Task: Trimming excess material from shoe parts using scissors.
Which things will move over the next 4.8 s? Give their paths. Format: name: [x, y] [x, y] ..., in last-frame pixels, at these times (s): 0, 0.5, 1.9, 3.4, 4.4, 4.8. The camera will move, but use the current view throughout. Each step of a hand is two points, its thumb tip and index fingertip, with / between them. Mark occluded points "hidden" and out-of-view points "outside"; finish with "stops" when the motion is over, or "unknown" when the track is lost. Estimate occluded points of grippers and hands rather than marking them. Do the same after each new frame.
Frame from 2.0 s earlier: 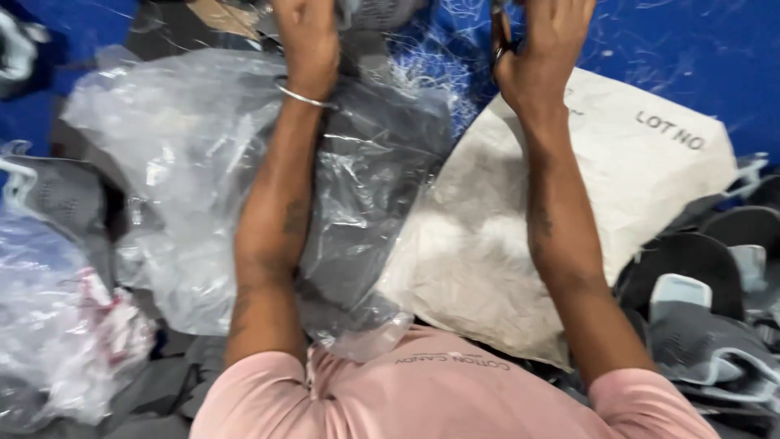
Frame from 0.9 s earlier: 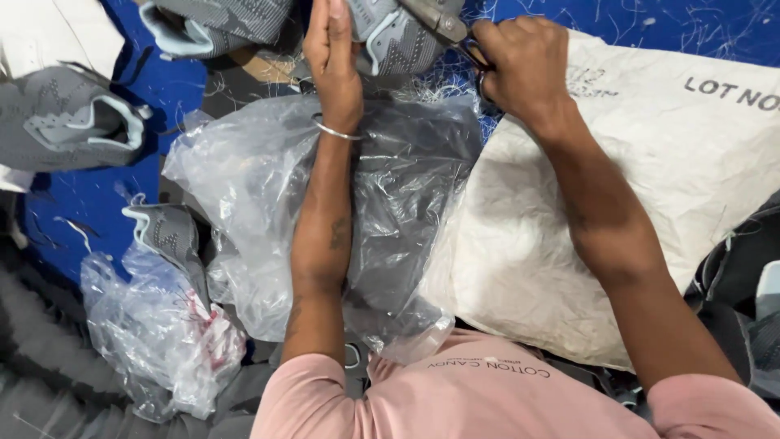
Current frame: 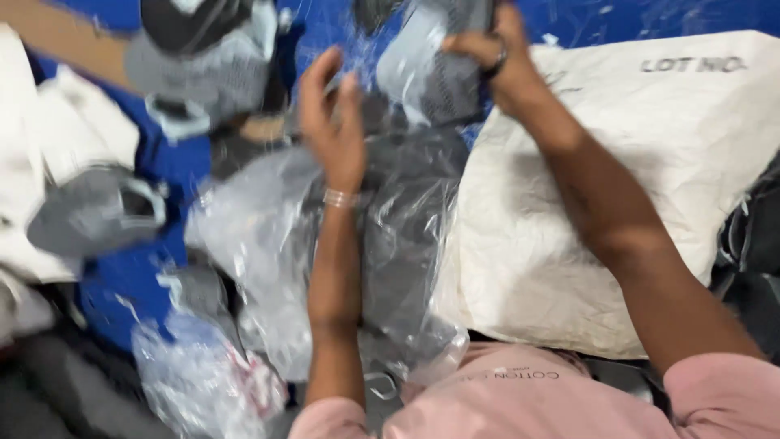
large metal scissors: [491, 17] outside outside outside outside outside
grey knit shoe upper with light blue tongue: [436, 61] outside outside outside [412, 1] [413, 7]
left hand: [348, 81]/[334, 55] [279, 205]/[263, 177] [245, 210]/[245, 205] [194, 157]/[198, 159] [66, 55]/[95, 84] [261, 13]/[265, 46]
right hand: [453, 39]/[455, 11] [454, 9]/outside outside outside [427, 9]/outside [423, 1]/outside

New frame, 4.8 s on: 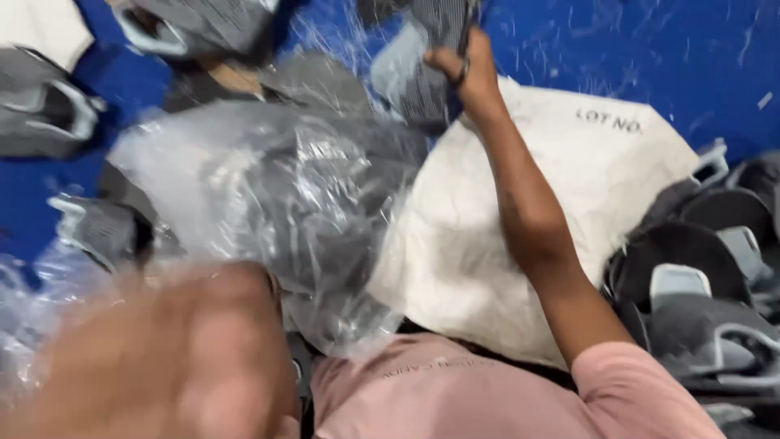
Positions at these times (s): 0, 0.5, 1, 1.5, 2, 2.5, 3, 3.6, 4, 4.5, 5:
large metal scissors: [470, 17] [504, 39] [478, 82] [529, 55] [538, 35] outside [467, 46] [467, 39] [486, 33] [507, 44] [497, 54]
grey knit shoe upper with light blue tongue: [420, 61] [440, 76] [437, 87] [446, 71] [472, 28] outside [363, 8] [379, 28] [387, 28] [453, 52] [435, 53]
left hand: [313, 5]/[302, 32] [378, 55]/[380, 48] [427, 72]/[418, 70] [381, 49]/[372, 51] [436, 69]/[408, 24] [418, 49]/outside [366, 15]/outside [390, 34]/outside [391, 36]/outside [413, 59]/[406, 12] [372, 47]/[378, 25]
right hand: [431, 58]/[435, 39] [467, 73]/[459, 36] [442, 105]/[440, 75] [488, 72]/[485, 30] [486, 72]/[485, 36] [468, 59]/[480, 35] [474, 66]/[484, 43] [472, 58]/[484, 36] [474, 54]/[486, 46] [470, 61]/[463, 21] [459, 68]/[464, 28]

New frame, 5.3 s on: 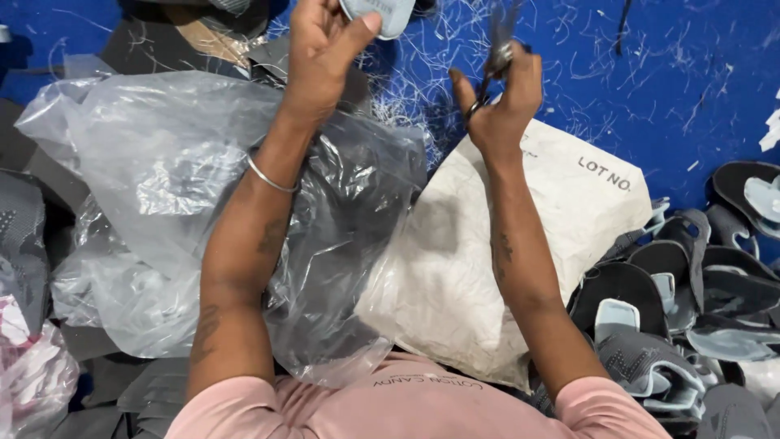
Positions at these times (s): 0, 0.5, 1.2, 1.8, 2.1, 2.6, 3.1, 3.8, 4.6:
large metal scissors: [500, 56] [447, 72] [438, 75] [441, 70] [451, 67] [547, 56] [550, 79] [518, 58] [519, 82]
grey knit shoe upper with light blue tongue: [380, 15] [393, 20] [432, 34] [412, 46] [423, 42] [443, 51] [487, 83] [454, 64] [446, 74]
left hand: [376, 20]/outside [389, 31]/[379, 7] outside/[345, 17] outside/[334, 34] [335, 4]/[330, 40] [362, 11]/[359, 37] [436, 61]/[438, 23] [454, 133]/[430, 41] [420, 72]/[420, 35]
right hand: [450, 71]/[496, 38] [441, 94]/[454, 72] [424, 112]/[454, 69] [441, 96]/[458, 83] [437, 101]/[460, 77] [468, 79]/[495, 63] [511, 82]/[507, 50] [482, 92]/[486, 50] [477, 88]/[482, 62]

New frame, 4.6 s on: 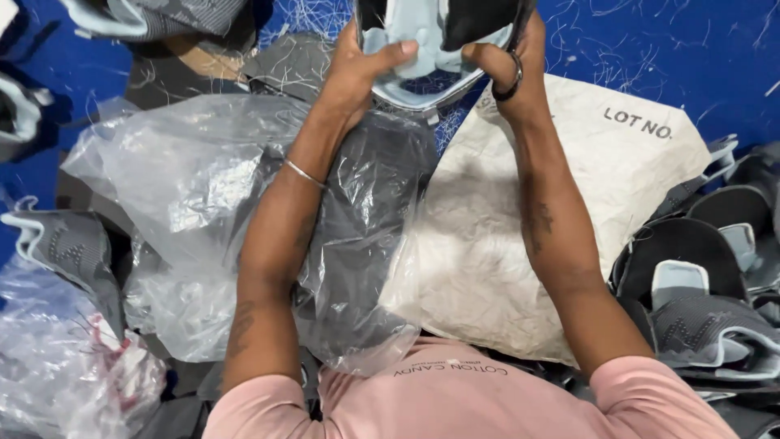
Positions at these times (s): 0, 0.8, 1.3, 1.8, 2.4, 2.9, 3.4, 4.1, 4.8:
large metal scissors: [519, 30] [517, 24] [468, 36] [427, 46] [418, 47] [420, 45] [416, 52] [418, 57] [524, 59]
grey knit shoe upper with light blue tongue: [436, 43] [423, 32] [425, 58] [318, 18] [331, 24] [353, 25] [352, 27] [349, 22] [425, 67]
left hand: [407, 49]/[401, 8] [388, 32]/[405, 10] [389, 52]/[402, 33] [270, 5]/outside [279, 2]/outside [307, 10]/outside [308, 13]/outside [300, 4]/outside [368, 33]/[341, 7]
right hand: [472, 50]/[473, 19] [474, 36]/[494, 4] unknown

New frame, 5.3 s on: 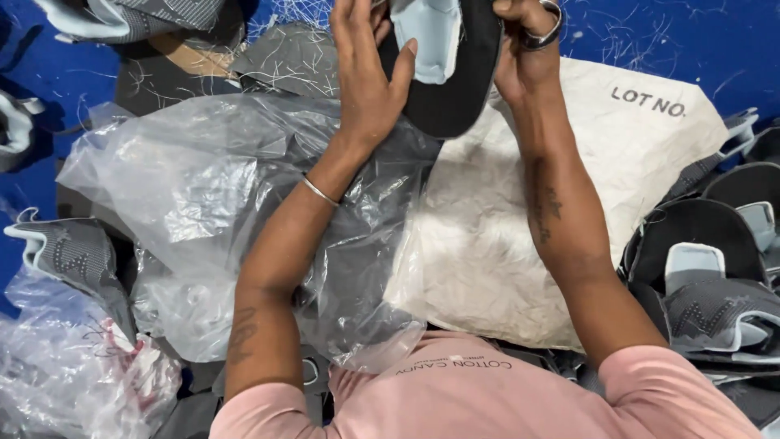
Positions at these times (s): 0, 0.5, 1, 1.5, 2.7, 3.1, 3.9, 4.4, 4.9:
large metal scissors: [542, 22] [533, 21] [480, 17] [416, 44] [414, 41] [437, 22] [435, 21] stops
grey knit shoe upper with light blue tongue: [441, 56] [441, 58] [386, 58] [346, 54] [372, 73] [362, 73] [356, 74] stops
left hand: [410, 42]/outside [405, 47]/outside [362, 12]/[349, 8] outside/[275, 21] [308, 4]/[329, 29] [288, 5]/[292, 43] [284, 16]/[280, 48] stops
right hand: [505, 6]/[508, 1] [500, 3]/outside [453, 26]/outside [445, 68]/[444, 39] [436, 71]/[434, 24] [455, 45]/[461, 16] [463, 47]/[461, 9] [455, 48]/[453, 1] [444, 52]/[452, 1]

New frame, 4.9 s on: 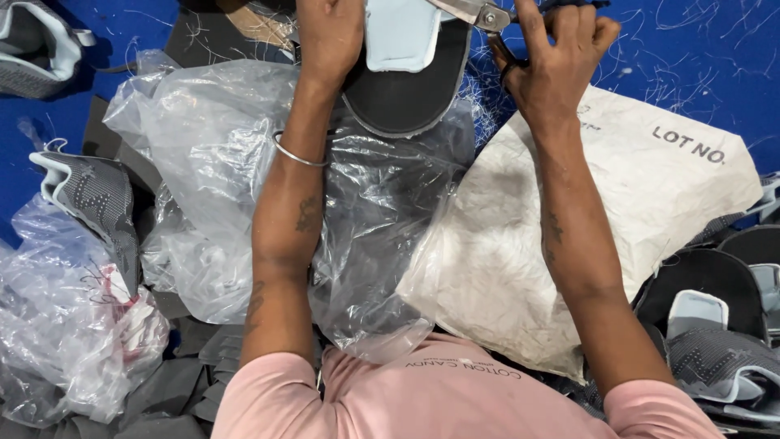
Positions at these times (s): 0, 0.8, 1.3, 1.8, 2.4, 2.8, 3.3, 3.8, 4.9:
large metal scissors: [491, 18] [479, 23] [462, 42] [464, 45] [474, 33] [475, 35] [472, 38] [535, 27] [579, 66]
grey knit shoe upper with light blue tongue: [406, 56] [405, 63] [386, 59] [394, 62] [412, 65] [414, 62] [410, 61] [425, 55] [486, 64]
left hand: outside/[341, 12] outside/[368, 5] outside/[331, 2] outside outside/[373, 12] outside/[369, 19] outside/[355, 20] outside/[356, 12] [511, 142]/[512, 121]
right hand: [497, 50]/outside [492, 47]/[504, 3] [476, 71]/[484, 33] [467, 75]/[480, 33] [479, 65]/[494, 30] [490, 62]/[498, 28] [488, 57]/[492, 43] [498, 31]/[510, 21] [549, 43]/[560, 46]

